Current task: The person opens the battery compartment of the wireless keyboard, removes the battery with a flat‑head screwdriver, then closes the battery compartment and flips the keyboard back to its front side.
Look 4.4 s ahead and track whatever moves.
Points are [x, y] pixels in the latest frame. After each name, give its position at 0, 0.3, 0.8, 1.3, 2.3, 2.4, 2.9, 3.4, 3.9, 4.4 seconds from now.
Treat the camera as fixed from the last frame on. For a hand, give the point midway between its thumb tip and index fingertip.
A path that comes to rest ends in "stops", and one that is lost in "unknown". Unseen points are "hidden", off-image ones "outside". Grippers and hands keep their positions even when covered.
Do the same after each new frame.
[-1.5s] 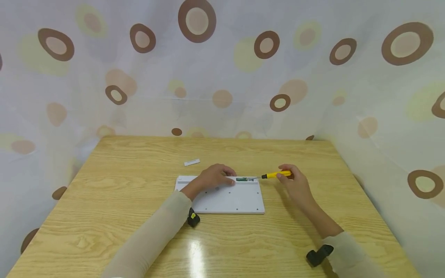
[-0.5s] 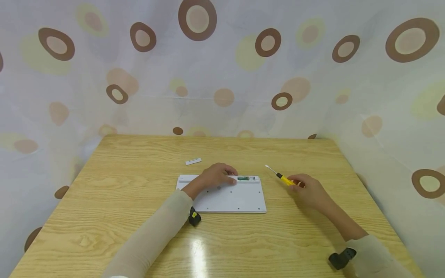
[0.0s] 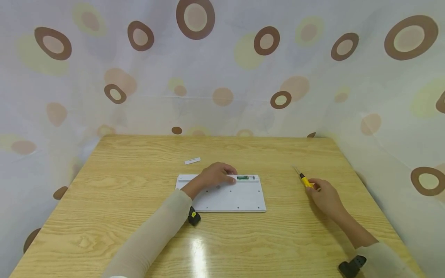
small green battery: [243, 178] [243, 178] [243, 178] [243, 178] [243, 178] [243, 178] [243, 178] [244, 177] [244, 177] [242, 167]
left hand: [241, 176] [241, 176] [241, 175] [241, 176] [241, 176] [241, 176] [245, 175] [250, 177] [250, 176] [249, 168]
right hand: [308, 183] [307, 185] [306, 184] [304, 174] [257, 174] stops

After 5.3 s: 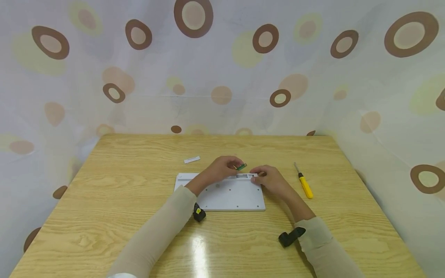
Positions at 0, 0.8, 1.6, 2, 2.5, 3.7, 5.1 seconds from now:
small green battery: [241, 167] [233, 161] [224, 159] stops
white plastic battery cover: [192, 160] [192, 160] [192, 160] hidden hidden [193, 159] [210, 160]
left hand: [245, 168] [237, 161] [229, 159] [229, 160] [230, 160] [202, 156] [216, 158]

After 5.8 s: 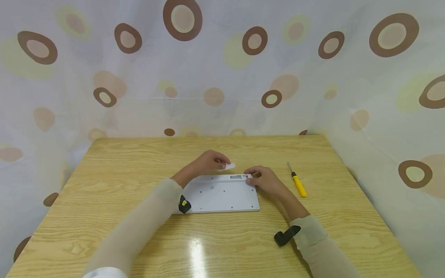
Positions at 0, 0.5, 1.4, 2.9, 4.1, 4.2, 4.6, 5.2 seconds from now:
white plastic battery cover: [227, 167] [237, 173] [240, 176] [241, 177] hidden hidden hidden hidden
white wireless keyboard: [213, 193] [213, 193] [213, 193] [213, 193] [213, 192] [213, 191] [214, 186] [222, 173]
left hand: [233, 164] [242, 170] [245, 173] [244, 173] [256, 174] [256, 172] [255, 163] [253, 138]
right hand: [250, 176] [250, 175] [249, 175] [249, 175] [261, 196] [260, 196] [262, 188] [266, 164]

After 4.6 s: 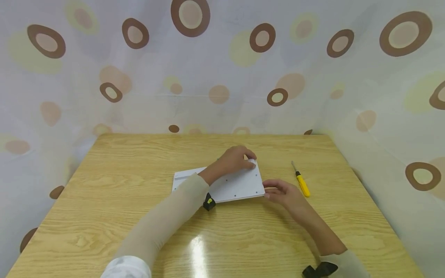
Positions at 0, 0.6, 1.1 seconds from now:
white wireless keyboard: [218, 184] [227, 170] [241, 160]
left hand: [260, 161] [259, 136] [252, 117]
right hand: [266, 187] [272, 163] [271, 143]

